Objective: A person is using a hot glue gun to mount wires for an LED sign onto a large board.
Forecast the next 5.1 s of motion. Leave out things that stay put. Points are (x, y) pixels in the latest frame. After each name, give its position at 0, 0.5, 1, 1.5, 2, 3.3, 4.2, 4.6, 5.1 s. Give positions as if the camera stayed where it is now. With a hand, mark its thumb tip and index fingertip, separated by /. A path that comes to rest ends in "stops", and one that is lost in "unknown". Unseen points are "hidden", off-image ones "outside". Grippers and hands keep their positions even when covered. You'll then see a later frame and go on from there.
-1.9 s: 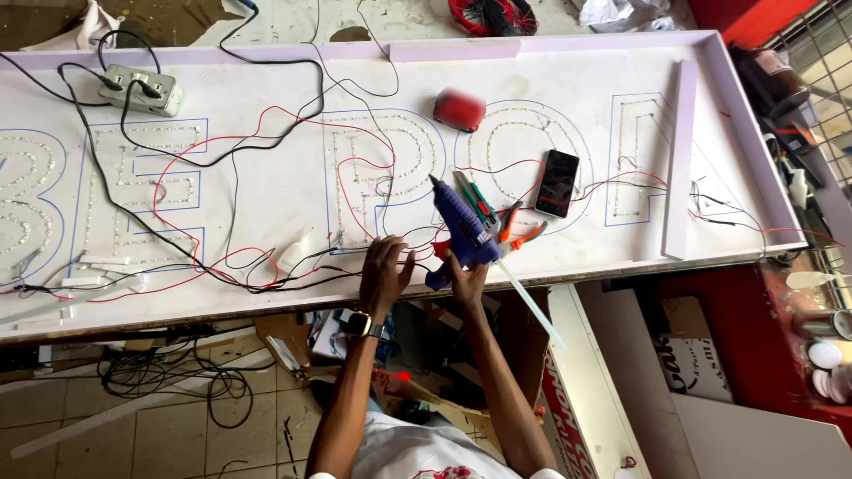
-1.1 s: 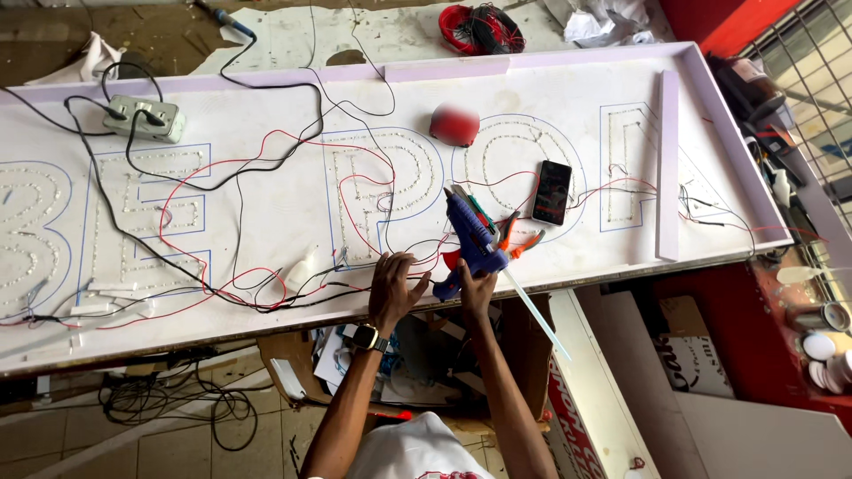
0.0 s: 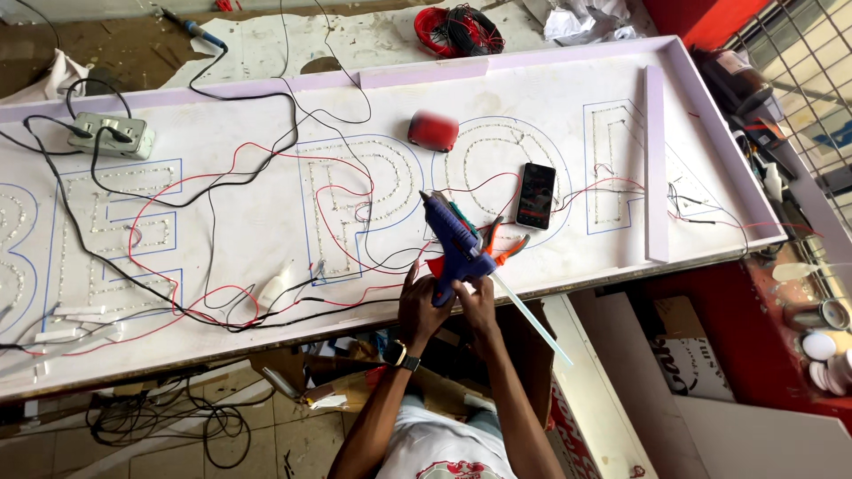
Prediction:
blue hot glue gun: (455, 245) (512, 224) (513, 232) (539, 233) (579, 212) (594, 234) (576, 233) (543, 233) (537, 238)
black smartphone: (535, 196) (536, 192) (536, 198) (559, 237) (587, 254) stops
green utility knife: (462, 220) (462, 220) (462, 220) (462, 220) (462, 220) (462, 220) (462, 220) (441, 205) (441, 205)
thin red and black wires: (399, 263) (399, 263) (399, 263) (399, 263) (399, 263) (491, 221) (478, 241) (473, 233) (473, 231)
left hand: (455, 287)/(440, 288) (524, 261)/(504, 273) (521, 264)/(502, 273) (544, 270)/(522, 279) (562, 260)/(546, 257) (504, 237)/(507, 232) (491, 261)/(493, 253) (483, 260)/(468, 240) (486, 249)/(483, 229)
right hand: (453, 279)/(452, 271) (528, 216)/(542, 208) (517, 225)/(550, 198) (566, 268)/(559, 217) (551, 228)/(553, 237) (548, 250)/(560, 253) (542, 259)/(547, 245) (522, 264)/(526, 244) (516, 267)/(518, 249)

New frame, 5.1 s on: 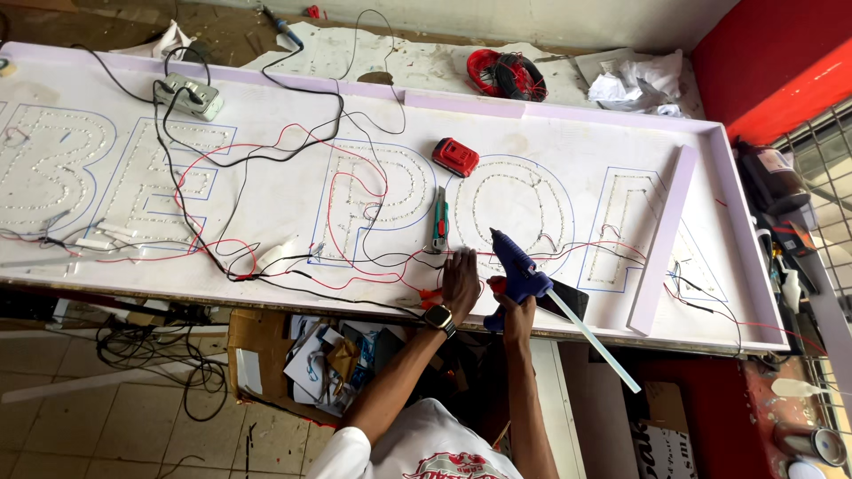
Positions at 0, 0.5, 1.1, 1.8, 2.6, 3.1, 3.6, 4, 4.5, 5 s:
blue hot glue gun: (518, 271) (508, 275) (501, 272) (501, 272) (506, 273) (525, 231) (490, 222) (491, 223) (525, 237) (535, 242)
left hand: (472, 272)/(474, 252) (472, 285)/(468, 265) (472, 285)/(467, 269) (461, 253)/(460, 248) (459, 258)/(460, 258) (463, 260)/(463, 255) (465, 267)/(462, 253) (467, 268)/(464, 253) (469, 233)/(470, 234) (477, 158)/(485, 135)
right hand: (490, 293)/(497, 278) (492, 282)/(489, 286) (496, 271)/(487, 289) (498, 275)/(494, 288) (503, 278)/(500, 290) (515, 227)/(509, 237) (486, 223)/(485, 237) (486, 225)/(483, 241) (522, 235)/(512, 244) (532, 242)/(524, 247)

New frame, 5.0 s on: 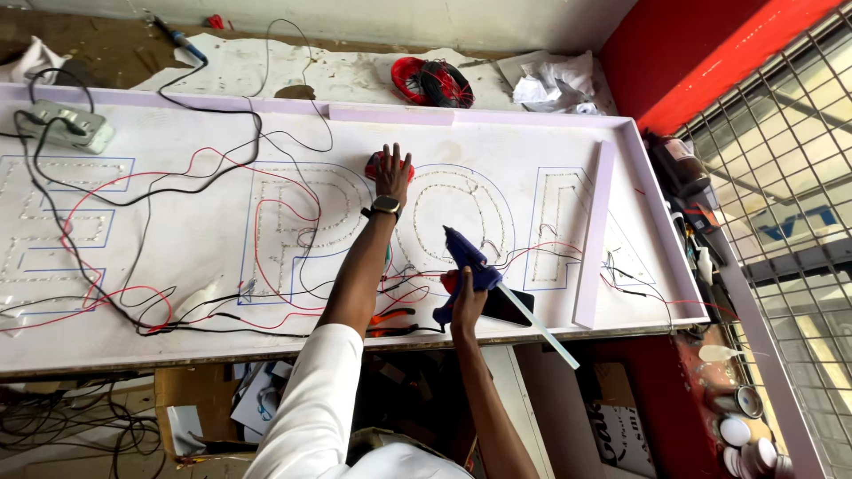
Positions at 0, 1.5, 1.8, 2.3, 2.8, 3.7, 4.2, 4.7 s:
blue hot glue gun: (470, 263) (436, 209) (430, 207) (437, 211) (455, 209) (460, 188) (454, 215) (446, 224)
red battery pack: (389, 168) (379, 140) stops
left hand: (405, 178)/(410, 154) (387, 171)/(394, 138) (394, 201)/(395, 190) (399, 201)/(396, 191) (392, 193)/(395, 187) (391, 184)/(395, 181) (399, 185)/(391, 179) (409, 208)/(397, 180)
right hand: (467, 264)/(460, 268) (432, 212)/(420, 222) (426, 210)/(421, 226) (434, 212)/(438, 222) (458, 209)/(450, 221) (458, 188)/(457, 197) (454, 215)/(450, 230) (445, 225)/(440, 244)

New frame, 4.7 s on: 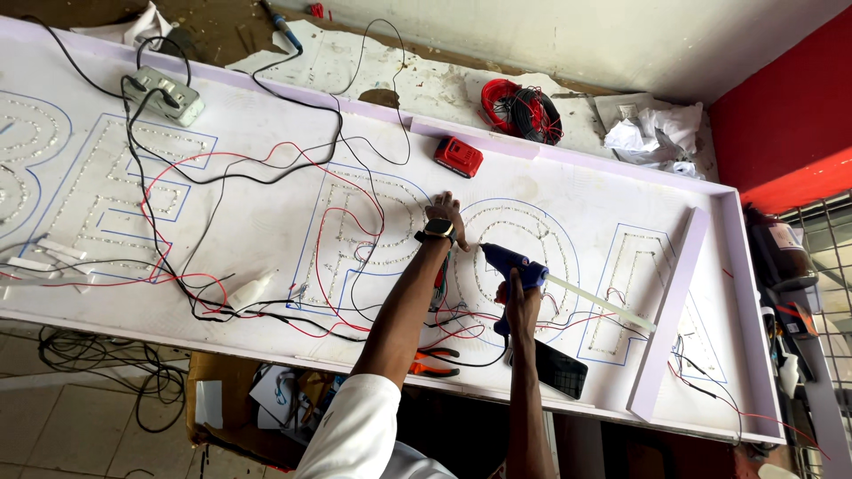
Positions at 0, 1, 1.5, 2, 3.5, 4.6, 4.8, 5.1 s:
blue hot glue gun: (514, 267) (546, 253) (547, 256) (559, 246) (567, 310) (516, 333) (514, 334) (530, 340)
thin red and black wires: (466, 319) (466, 319) (466, 319) (466, 319) (466, 319) (453, 338) (452, 340) (461, 344)
left hand: (471, 232)/(464, 200) (489, 233)/(460, 204) (492, 228)/(461, 203) (487, 233)/(458, 202) (494, 223)/(459, 198) (476, 373)/(458, 346) (474, 374)/(460, 348) (478, 362)/(472, 356)
right hand: (513, 269)/(503, 287) (543, 256)/(541, 262) (544, 259)/(546, 266) (553, 244)/(558, 250) (565, 314)/(559, 312) (514, 336)/(508, 349) (514, 335)/(508, 348) (534, 339)/(520, 346)

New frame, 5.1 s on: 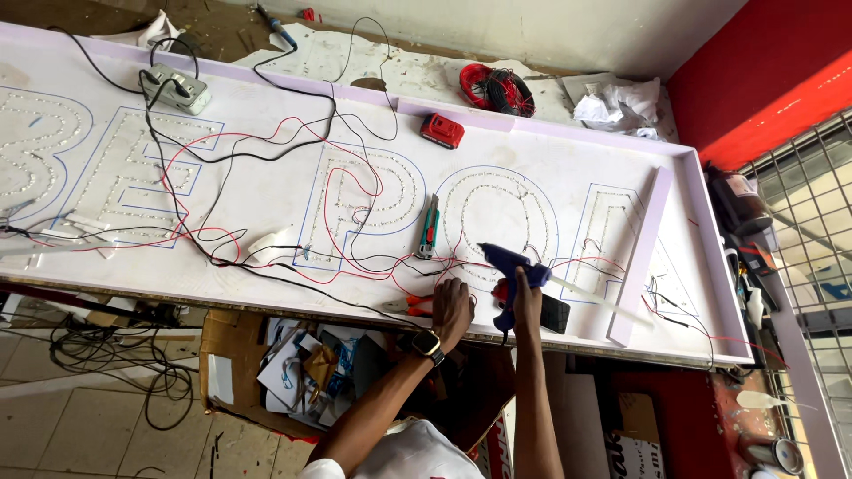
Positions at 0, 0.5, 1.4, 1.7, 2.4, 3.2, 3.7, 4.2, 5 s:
blue hot glue gun: (514, 269) (561, 275) (554, 275) (549, 291) (555, 300) (533, 303) (533, 305) (547, 288) (545, 289)
black smartphone: (547, 311) (530, 298) (579, 320) (586, 322) stops
thin red and black wires: (453, 277) (461, 271) (461, 271) (461, 271) (475, 281) (472, 292) (473, 290) (478, 301) (483, 308)
left hand: (470, 301)/(465, 295) (521, 314)/(522, 284) (519, 312)/(519, 309) (490, 300)/(495, 299) (487, 301)/(486, 298) (492, 313)/(487, 313) (491, 312)/(485, 312) (509, 331)/(491, 319) (479, 297)/(477, 300)
right hand: (516, 265)/(506, 277) (557, 281)/(547, 282) (541, 277)/(535, 281) (539, 293)/(531, 296) (546, 305)/(535, 307) (523, 304)/(513, 325) (523, 305)/(515, 326) (545, 293)/(539, 299) (542, 293)/(540, 301)

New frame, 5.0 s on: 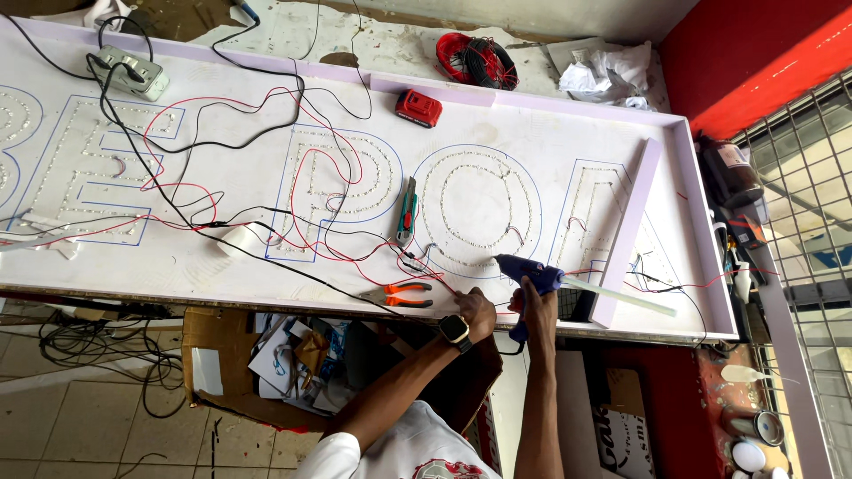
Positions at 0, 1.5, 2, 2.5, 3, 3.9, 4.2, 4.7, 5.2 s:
blue hot glue gun: (528, 274) (551, 270) (549, 281) (541, 255) (532, 254) (535, 256) (550, 238) (534, 213) (538, 215)
left hand: (464, 283)/(462, 286) (484, 295)/(475, 292) (480, 314)/(479, 310) (480, 324)/(468, 322) (500, 313)/(473, 317) (507, 344)/(473, 316) (499, 333)/(472, 307) (491, 326)/(473, 287) (481, 326)/(471, 297)
right hand: (524, 279)/(523, 287) (554, 267)/(543, 277) (548, 279)/(533, 293) (535, 262)/(520, 264) (530, 258)/(519, 273) (535, 258)/(520, 276) (550, 238)/(540, 241) (535, 214)/(520, 232) (537, 216)/(521, 236)

